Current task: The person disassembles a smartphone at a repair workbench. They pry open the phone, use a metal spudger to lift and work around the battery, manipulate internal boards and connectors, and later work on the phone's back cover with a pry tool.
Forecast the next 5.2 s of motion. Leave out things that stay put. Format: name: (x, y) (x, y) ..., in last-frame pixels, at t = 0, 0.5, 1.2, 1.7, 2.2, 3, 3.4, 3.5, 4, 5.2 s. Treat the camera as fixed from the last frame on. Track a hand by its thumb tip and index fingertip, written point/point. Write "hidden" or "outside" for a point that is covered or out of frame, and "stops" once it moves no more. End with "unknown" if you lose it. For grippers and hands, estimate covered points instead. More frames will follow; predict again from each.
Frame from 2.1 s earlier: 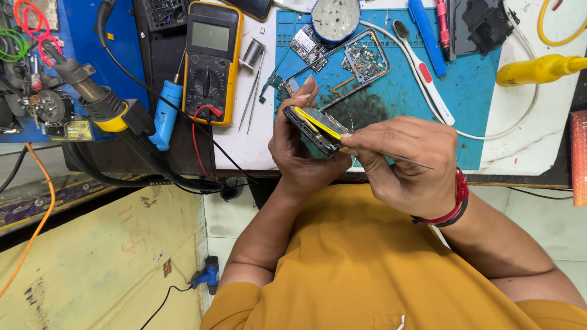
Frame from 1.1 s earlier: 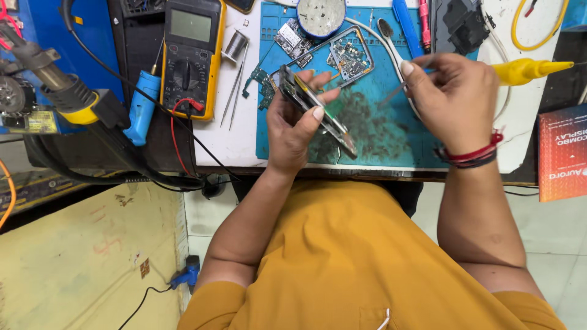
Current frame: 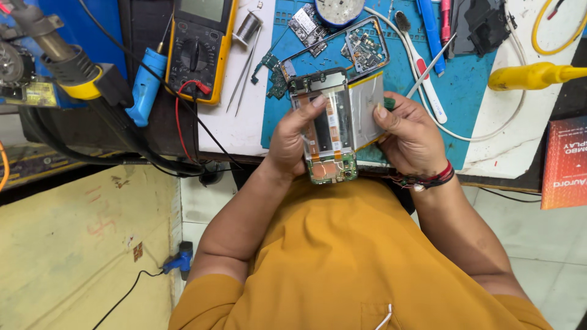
opened smartphone chassis: (324, 126) (331, 131) (320, 122) (310, 113) (337, 108) (347, 102) (356, 103) (362, 103) (383, 105) (340, 108)
yellow-edged phone battery: (367, 110) (390, 116) hidden hidden hidden hidden hidden hidden hidden hidden
left hand: (315, 94)/(339, 91) (318, 92)/(349, 92) (278, 87)/(340, 79) (233, 80)/(329, 67) (222, 108)/(316, 75) (308, 71)/(372, 63) (328, 65)/(383, 74) (329, 60)/(388, 72) (343, 30)/(413, 56) (305, 65)/(362, 61)
right hand: (383, 109)/(365, 97) (395, 112)/(377, 97) outside (552, 135)/(575, 119) (396, 101)/(385, 91) (367, 107)/(385, 108) (362, 134)/(384, 133) (364, 136)/(387, 135) (360, 188)/(372, 179) (336, 103)/(337, 91)

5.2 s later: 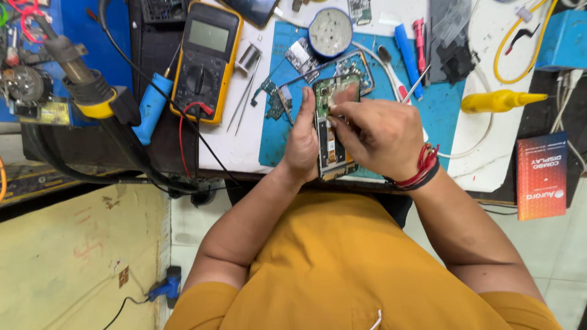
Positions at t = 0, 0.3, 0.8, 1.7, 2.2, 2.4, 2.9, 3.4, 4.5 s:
opened smartphone chassis: (337, 126) (339, 138) (344, 136) (315, 97) (324, 109) (319, 107) (327, 109) (473, 80) (347, 120)
silver-backed display panel with orange flex cable: hidden hidden hidden hidden hidden hidden hidden (324, 111) (441, 31)
left hand: (306, 89)/(355, 86) (313, 97)/(358, 103) (319, 90)/(368, 100) (268, 60)/(338, 62) (276, 83)/(339, 71) (269, 85)/(333, 70) (272, 94)/(336, 69) (290, 82)/(332, 72) (302, 98)/(370, 90)
right hand: (335, 121)/(337, 111) (339, 129)/(348, 121) (347, 136)/(353, 134) (341, 197)/(348, 197) (321, 167)/(333, 139) (322, 167)/(336, 143) (334, 164)/(349, 144) (452, 146)/(464, 108) (351, 187)/(371, 150)

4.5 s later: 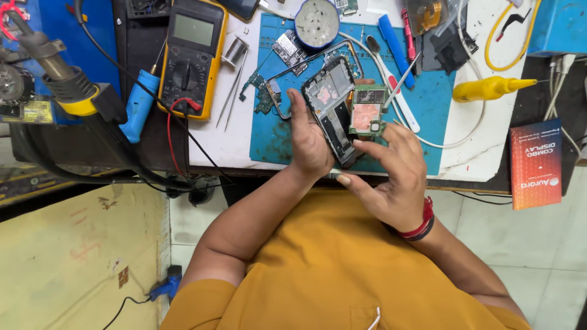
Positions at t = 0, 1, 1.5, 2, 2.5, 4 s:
opened smartphone chassis: (335, 112) (338, 130) (326, 149) (304, 176) (290, 184) (335, 177)
metal tweezers: (231, 92) (231, 92) (231, 92) (231, 92) (230, 102) (391, 144)
left hand: (288, 90)/(357, 80) (305, 119)/(341, 93) (310, 112)/(351, 105) (260, 134)/(326, 131) (238, 143)/(315, 137) (298, 125)/(359, 138)
right hand: (340, 179)/(358, 141) (342, 163)/(344, 115) (369, 136)/(351, 140) (320, 107)/(321, 95) (249, 99)/(230, 89) (364, 137)/(361, 125)

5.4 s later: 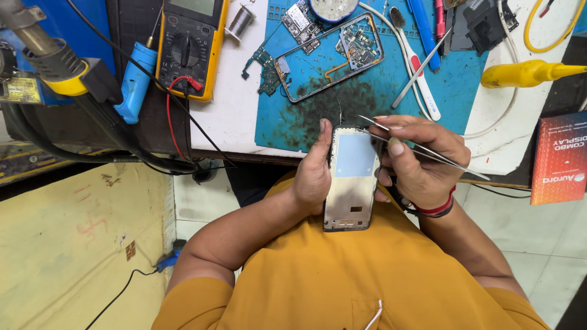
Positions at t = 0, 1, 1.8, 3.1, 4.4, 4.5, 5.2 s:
opened smartphone chassis: (351, 179) (355, 186) (356, 186) (308, 135) (234, 114) (234, 115) (244, 128)
metal tweezers: (425, 149) (420, 159) (402, 184) (421, 174) hidden hidden hidden
red Combo Display packet: (560, 159) (560, 159) (560, 159) (560, 159) hidden hidden (356, 80)
left hand: (320, 120)/(381, 143) (324, 127)/(385, 144) (327, 128)/(374, 139) (255, 95)/(321, 80) (157, 96)/(221, 61) (167, 94)/(220, 62) (181, 111)/(229, 78)
right hand: (399, 141)/(397, 133) (384, 146)/(386, 139) (364, 169)/(365, 163) (420, 182)/(400, 137) (543, 175)/outside unknown

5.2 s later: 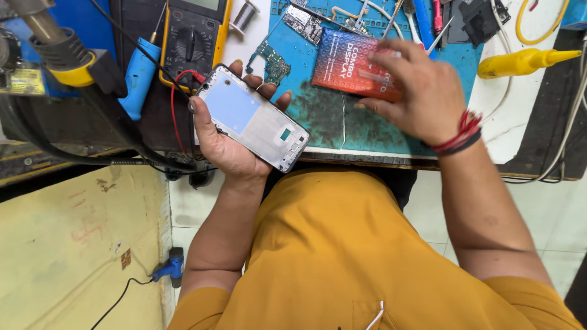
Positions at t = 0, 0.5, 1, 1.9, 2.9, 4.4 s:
opened smartphone chassis: (250, 118) (243, 109) (258, 128) (279, 116) (357, 115) (336, 103)
metal tweezers: hidden (345, 125) (324, 27) hidden (459, 107) (424, 142)
red Combo Display packet: (362, 66) (373, 62) (373, 62) (357, 107) (373, 102) (373, 102)
hollow phone bezel frame: (347, 15) (347, 15) outside (334, 41) stops
left hand: (189, 100)/(236, 68) (181, 90)/(230, 57) (208, 108)/(249, 75) (210, 105)/(257, 61) (353, 135)/(334, 75) (374, 143)/(377, 118)
right hand: (363, 104)/(372, 67) (349, 117)/(348, 106) (309, 36)/(312, 25) (359, 105)/(365, 83) (448, 90)/(434, 92) (401, 124)/(402, 117)

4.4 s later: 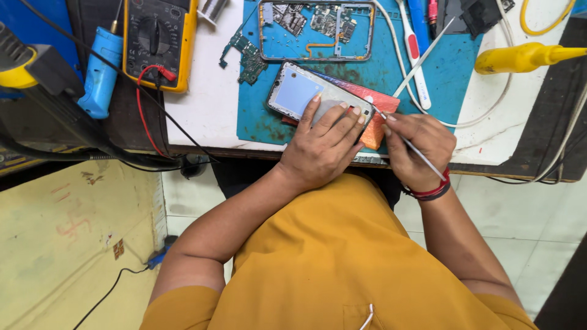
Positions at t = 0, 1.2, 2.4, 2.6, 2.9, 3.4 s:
metal tweezers: (411, 146) (383, 119) (403, 154) (403, 153) (409, 155) (409, 148)
left hand: (359, 144)/(362, 117) (360, 144)/(359, 124) (357, 150)/(349, 118) stops
right hand: (388, 124)/(388, 118) (353, 100)/(347, 89) (380, 136)/(383, 128) (384, 136)/(386, 130) (388, 135)/(392, 131) (381, 131)/(385, 126)

